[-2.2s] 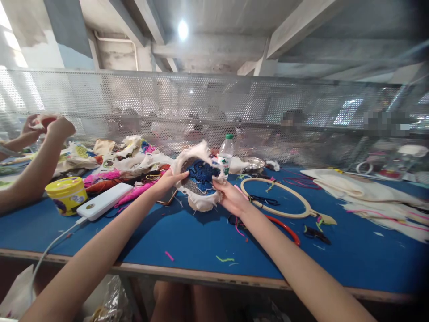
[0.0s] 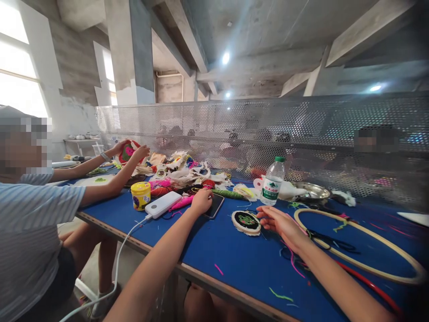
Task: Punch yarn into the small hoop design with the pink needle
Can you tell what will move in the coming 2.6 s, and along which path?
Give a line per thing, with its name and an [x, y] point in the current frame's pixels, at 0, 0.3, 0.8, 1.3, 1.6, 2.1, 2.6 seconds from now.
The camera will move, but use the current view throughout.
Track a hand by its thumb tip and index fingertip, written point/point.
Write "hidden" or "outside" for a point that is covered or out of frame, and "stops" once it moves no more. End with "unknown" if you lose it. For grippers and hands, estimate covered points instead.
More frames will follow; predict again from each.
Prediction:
left hand: [210, 199]/[214, 199] [210, 199]/[214, 200] [212, 199]/[215, 201] [210, 198]/[212, 197] [209, 197]/[211, 196] [222, 202]/[221, 203] [254, 228]/[247, 216]
right hand: [260, 210]/[259, 210] [259, 210]/[256, 213] [256, 213]/[253, 217] [256, 221]/[254, 219] [256, 222]/[252, 216] [256, 221]/[250, 221] [252, 219]/[249, 222]

